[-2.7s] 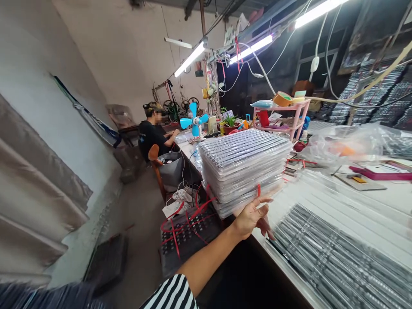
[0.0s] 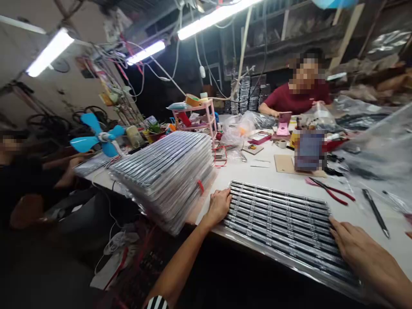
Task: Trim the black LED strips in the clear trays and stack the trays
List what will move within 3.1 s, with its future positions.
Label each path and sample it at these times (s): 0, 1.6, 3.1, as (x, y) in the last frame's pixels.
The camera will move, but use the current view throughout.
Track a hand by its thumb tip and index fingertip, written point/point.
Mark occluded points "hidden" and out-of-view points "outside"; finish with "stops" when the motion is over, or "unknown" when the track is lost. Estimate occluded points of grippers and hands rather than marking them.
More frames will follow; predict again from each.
empty clear plastic tray: (280, 223) (224, 135) (280, 215)
clear tray of black LED strips: (280, 225) (222, 137) (280, 217)
right hand: (333, 234)/(325, 228) (321, 140)/(307, 150) (335, 220)/(337, 214)

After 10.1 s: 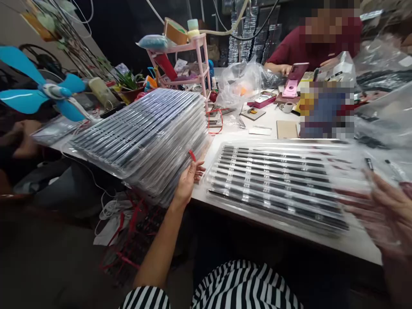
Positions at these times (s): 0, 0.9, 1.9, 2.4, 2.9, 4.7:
empty clear plastic tray: (280, 182) (264, 182) (277, 189) (295, 181) (268, 176) (157, 74)
clear tray of black LED strips: (272, 184) (269, 181) (281, 190) (303, 182) (274, 178) (286, 177)
left hand: (195, 162)/(204, 163) (225, 169)/(222, 158) (220, 190)/(225, 176) (221, 166)/(221, 163) (230, 141)/(224, 149) (175, 128)/(186, 124)

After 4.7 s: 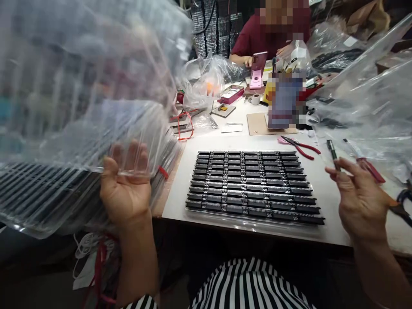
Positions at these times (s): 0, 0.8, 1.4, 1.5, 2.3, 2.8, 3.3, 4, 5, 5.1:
empty clear plastic tray: (87, 90) (107, 124) stops
orange-handled knife: (399, 210) (399, 210) (399, 210) (399, 210) (399, 210) (399, 210) (399, 210) (399, 210) (282, 157) (279, 160)
left hand: (110, 159)/(122, 152) (176, 166)/(181, 154) (202, 173)/(197, 155) (202, 172)/(197, 156) (198, 193)/(195, 180) (198, 200)/(192, 181) (208, 210)/(200, 184) (259, 221)/(257, 188) (277, 214)/(260, 187) (277, 215)/(260, 187)

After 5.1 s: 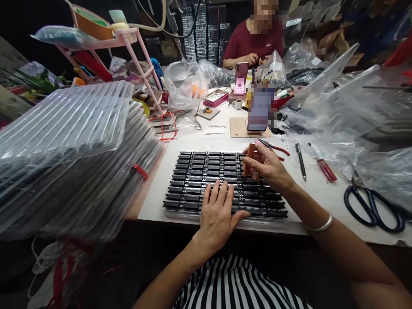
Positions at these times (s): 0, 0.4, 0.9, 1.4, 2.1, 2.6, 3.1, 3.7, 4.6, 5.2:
orange-handled knife: (248, 160) (246, 163) (245, 163) (240, 163) (241, 164) (256, 182) (242, 191) (257, 168) (246, 161) (322, 188)
left hand: (248, 210)/(235, 185) (251, 213)/(234, 185) (249, 212)/(233, 185) (249, 211)/(234, 186) (247, 209)/(234, 185) (250, 212)/(233, 184) (248, 214)/(233, 185) (247, 211)/(232, 184) (247, 208)/(236, 186) (185, 212)/(167, 182)
right hand: (245, 157)/(244, 149) (244, 159)/(244, 142) (240, 163)/(240, 149) (234, 167)/(234, 149) (230, 167)/(235, 153) (248, 187)/(255, 173) (241, 194)/(240, 184) (247, 172)/(254, 149) (237, 163)/(244, 154) (317, 180)/(332, 165)

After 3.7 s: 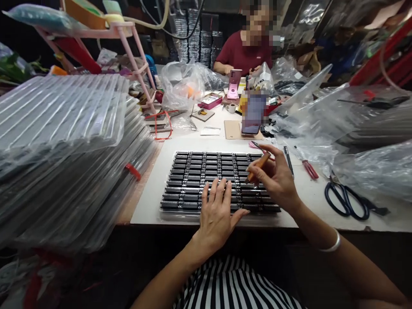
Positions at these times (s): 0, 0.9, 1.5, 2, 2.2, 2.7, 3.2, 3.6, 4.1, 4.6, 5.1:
orange-handled knife: (259, 166) (245, 161) (311, 184) (295, 190) (295, 190) (297, 191) (299, 190) (294, 190) (297, 189) (297, 187) hidden
left hand: (247, 208)/(232, 183) (247, 205)/(236, 185) (185, 213)/(166, 182) (179, 215)/(164, 186) (180, 215)/(162, 185) (183, 215)/(172, 187) (187, 214)/(171, 184) (209, 210)/(202, 182) (235, 211)/(237, 184) (226, 203)/(229, 180) (162, 174)/(160, 171)
right hand: (249, 170)/(254, 149) (237, 162)/(243, 155) (307, 177)/(318, 164) (283, 186)/(304, 174) (285, 187)/(301, 174) (287, 189)/(302, 180) (286, 185)/(300, 183) (291, 185)/(291, 182) (295, 185)/(288, 185) (295, 185)/(286, 184) (299, 171)/(294, 164)

